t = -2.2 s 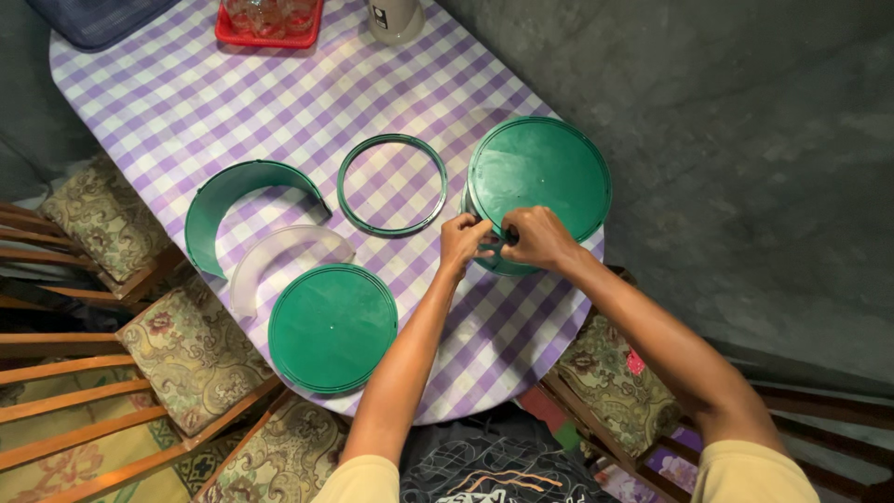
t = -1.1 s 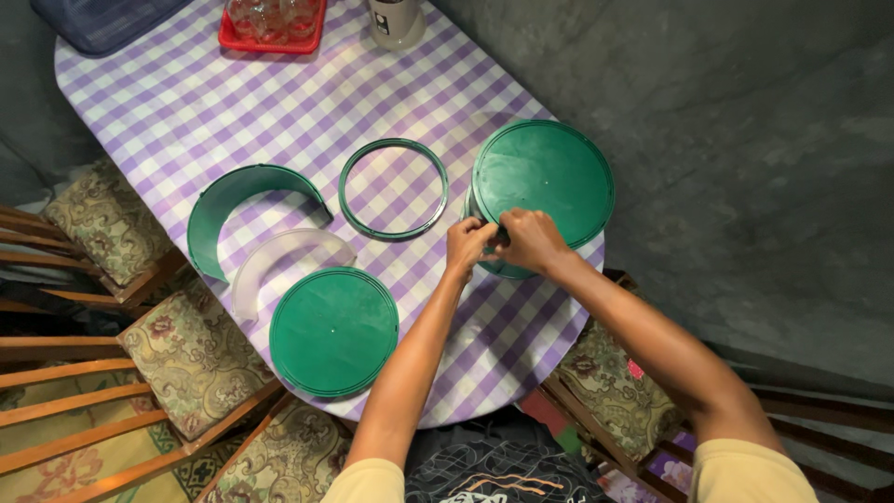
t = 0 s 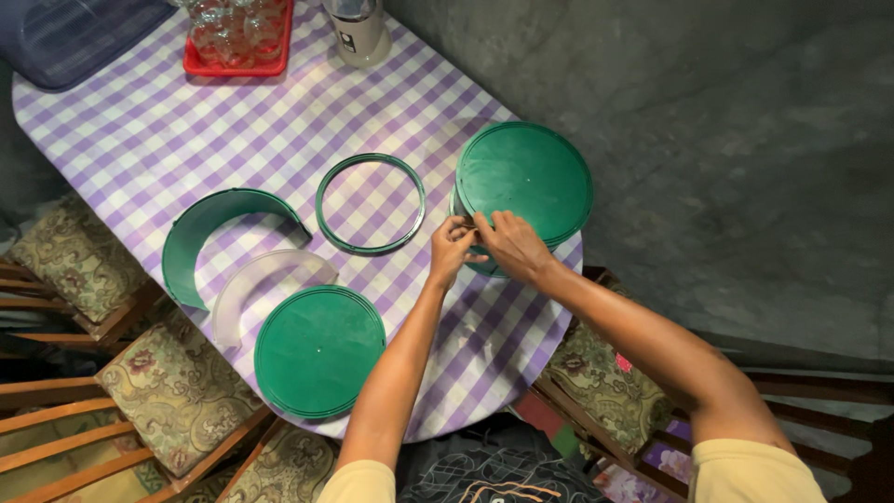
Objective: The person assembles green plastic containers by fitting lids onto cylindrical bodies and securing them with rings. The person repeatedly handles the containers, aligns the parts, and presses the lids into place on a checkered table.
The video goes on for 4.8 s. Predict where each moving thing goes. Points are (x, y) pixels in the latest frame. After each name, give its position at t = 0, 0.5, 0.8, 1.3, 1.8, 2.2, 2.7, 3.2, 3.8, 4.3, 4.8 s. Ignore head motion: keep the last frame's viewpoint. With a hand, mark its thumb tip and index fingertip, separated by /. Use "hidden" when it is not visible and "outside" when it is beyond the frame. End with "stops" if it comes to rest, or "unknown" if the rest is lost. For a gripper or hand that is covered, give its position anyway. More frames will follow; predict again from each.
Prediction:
round green plastic lid: (524, 183) (527, 183) (524, 187) (523, 188) (503, 188) (498, 189) (492, 191) stops
green cylindrical container body with clear panel: (511, 211) (515, 212) (513, 215) (511, 216) (493, 219) (490, 219) (485, 222) stops
left hand: (475, 229)/(475, 222) (478, 229)/(473, 235) (471, 231)/(468, 235) (470, 229)/(469, 233) (433, 211)/(436, 211) (447, 237)/(436, 225) (463, 254)/(438, 236) (447, 239)/(429, 221) (428, 231)/(415, 211) (488, 265)/(444, 246) (513, 271)/(437, 240)
right hand: (489, 240)/(481, 212) (485, 244)/(490, 231) (478, 244)/(487, 231) (487, 247)/(481, 227) (526, 260)/(527, 238) (528, 257)/(528, 244) (495, 265)/(495, 253) (508, 263)/(505, 249) (499, 259)/(497, 246) (502, 261)/(500, 247) (552, 181)/(553, 163)

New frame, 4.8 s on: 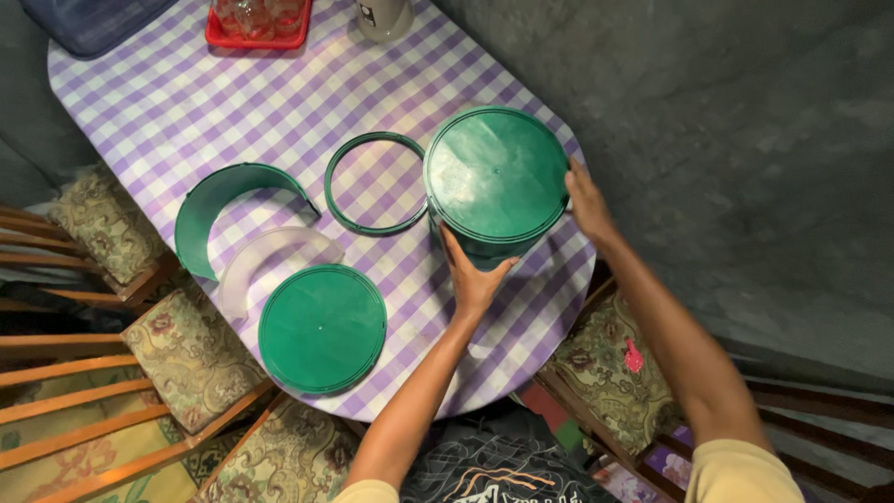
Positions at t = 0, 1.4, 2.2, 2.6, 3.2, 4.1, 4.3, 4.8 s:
left hand: (516, 258)/(440, 221) (490, 257)/(421, 208) (472, 247)/(418, 195) (441, 223)/(422, 162) (455, 237)/(422, 211) (454, 221)/(444, 221) (461, 214)/(455, 207) (462, 210)/(460, 204)
right hand: (565, 166)/(568, 146) (475, 256)/(470, 238) (503, 256)/(492, 240) (490, 253)/(484, 237) (495, 253)/(490, 224) (513, 240)/(508, 232) (525, 233)/(517, 224) (586, 177)/(600, 157)

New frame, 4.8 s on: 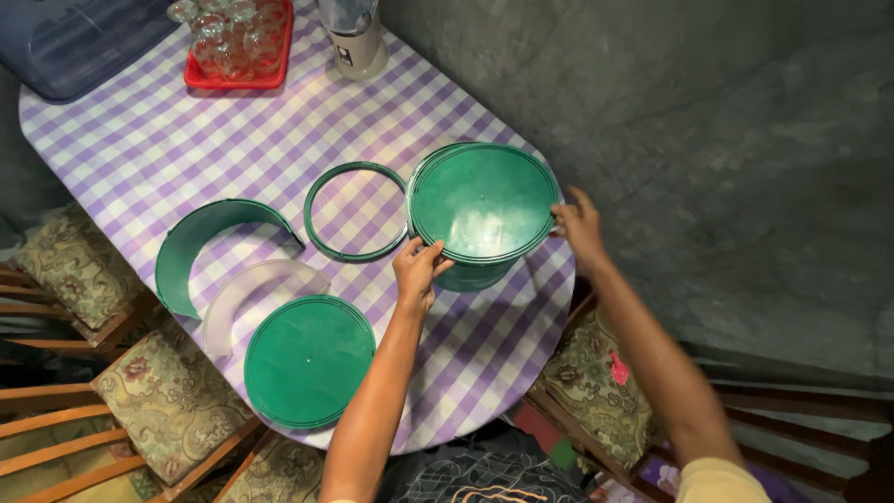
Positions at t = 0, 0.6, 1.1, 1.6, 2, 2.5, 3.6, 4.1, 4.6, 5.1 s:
round green plastic lid: (483, 200) (478, 193) (418, 233) (350, 330) (311, 376) (297, 358) (300, 355) (307, 351) stops
left hand: (441, 242)/(439, 237) (439, 245)/(431, 234) (373, 280)/(353, 253) (315, 377)/(298, 361) (272, 416)/(254, 406) (263, 400)/(242, 389) (271, 393)/(241, 374) (274, 385)/(254, 374) (346, 297)/(340, 286) (423, 290)/(418, 265)
right hand: (555, 205)/(566, 187) (545, 190)/(548, 177) (497, 214)/(493, 210) (410, 295)/(410, 281) (372, 341)/(378, 333) (362, 330)/(361, 312) (360, 321)/(355, 297) (364, 324)/(364, 289) (425, 261)/(430, 256) (468, 260)/(480, 256)

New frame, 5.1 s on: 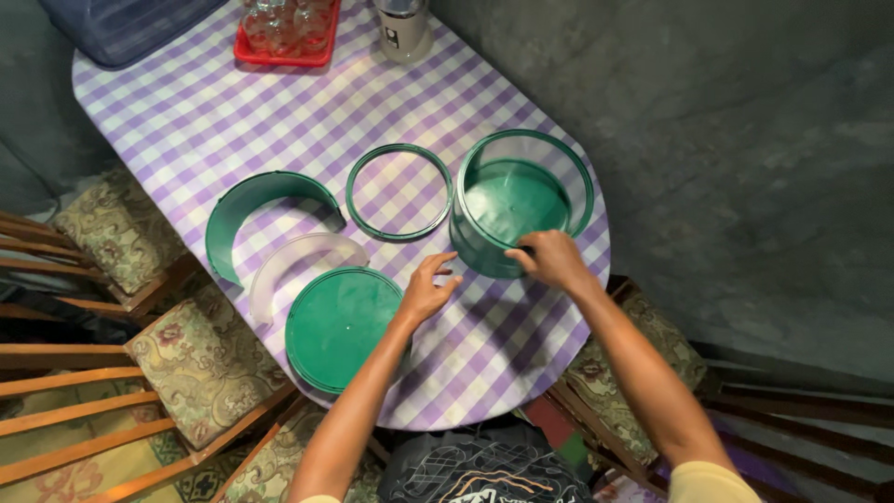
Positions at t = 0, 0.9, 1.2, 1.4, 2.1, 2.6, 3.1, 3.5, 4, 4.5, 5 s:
thin green plastic ring: (525, 191) (540, 211) (542, 212) (525, 211) (518, 212) (523, 214) (522, 213) (521, 215) (521, 215) (526, 215) (517, 214)
green cylindrical container body with clear panel: (518, 205) (532, 224) (534, 224) (520, 222) (515, 221) (521, 227) (521, 225) (519, 227) (518, 227) (521, 228) (511, 227)
left hand: (458, 279)/(455, 254) (498, 257)/(475, 238) (486, 249)/(474, 235) (464, 256)/(460, 239) (461, 261)/(458, 258) (471, 265)/(452, 235) (470, 263)/(447, 234) (464, 267)/(445, 233) (469, 262)/(447, 236) (455, 252)/(445, 230) (459, 258)/(442, 224)
right hand: (507, 254)/(519, 250) (546, 286)/(539, 268) (521, 282)/(525, 266) (492, 276)/(500, 263) (468, 261)/(474, 250) (461, 255)/(465, 240) (460, 255)/(468, 246) (459, 257)/(472, 252) (460, 252)/(472, 252) (472, 265)/(480, 256) (512, 284)/(505, 269)

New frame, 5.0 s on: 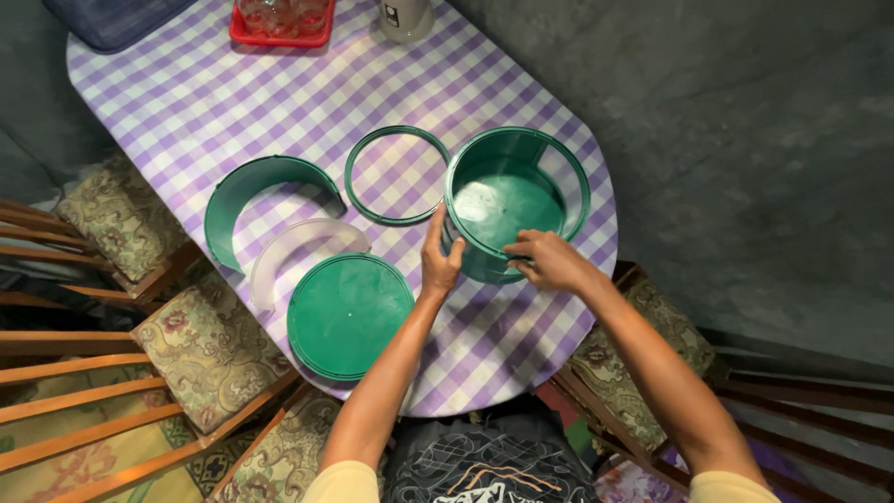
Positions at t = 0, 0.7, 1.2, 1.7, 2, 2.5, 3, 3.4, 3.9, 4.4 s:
thin green plastic ring: (518, 193) (528, 194) (538, 193) (538, 191) (537, 192) (541, 185) (542, 187) (542, 192) stops
green cylindrical container body with clear panel: (513, 207) (521, 208) (532, 207) (530, 204) (530, 205) (532, 199) (535, 201) (534, 204) stops
left hand: (458, 239)/(441, 203) (466, 241)/(453, 209) (482, 253)/(463, 205) (483, 248)/(458, 199) (486, 240)/(460, 198) (498, 265)/(470, 223) (474, 239)/(466, 204) (468, 240)/(463, 205) (477, 241)/(462, 197) (469, 223)/(464, 196)
right hand: (513, 265)/(505, 250) (482, 248)/(481, 233) (473, 235)/(481, 226) (477, 237)/(491, 233) (478, 236)/(493, 234) (507, 249)/(509, 236) (516, 256)/(507, 229) (482, 237)/(490, 228) (493, 247)/(491, 226) (487, 245)/(491, 231)

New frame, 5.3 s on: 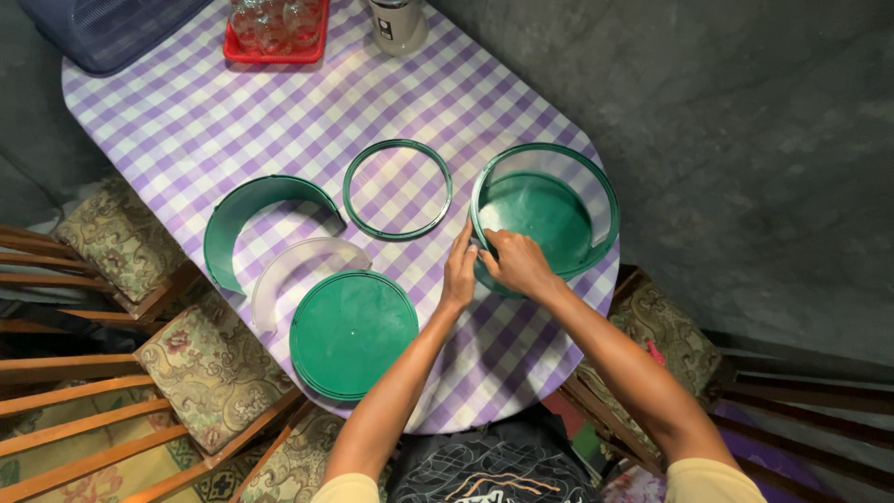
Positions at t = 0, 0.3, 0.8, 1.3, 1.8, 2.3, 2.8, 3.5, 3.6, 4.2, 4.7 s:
thin green plastic ring: (545, 211) (551, 222) (541, 213) (532, 206) (537, 206) (541, 206) (494, 179) (350, 190) (360, 190) (388, 180) (384, 188)
left hand: (471, 248)/(469, 220) (486, 279)/(480, 246) (474, 274)/(463, 240) (502, 270)/(455, 215) (499, 265)/(457, 219) (497, 273)/(458, 218) (415, 227)/(413, 209) (318, 242)/(312, 232) (326, 240)/(321, 230) (374, 215)/(354, 208) (383, 224)/(366, 225)
right hand: (482, 255)/(489, 243) (474, 245)/(489, 238) (475, 253)/(483, 241) (471, 250)/(471, 223) (473, 247)/(473, 224) (477, 250)/(478, 238) (470, 265)/(452, 245) (409, 248)/(413, 237) (410, 239)/(410, 236) (414, 219)/(417, 221) (411, 220)/(414, 225)

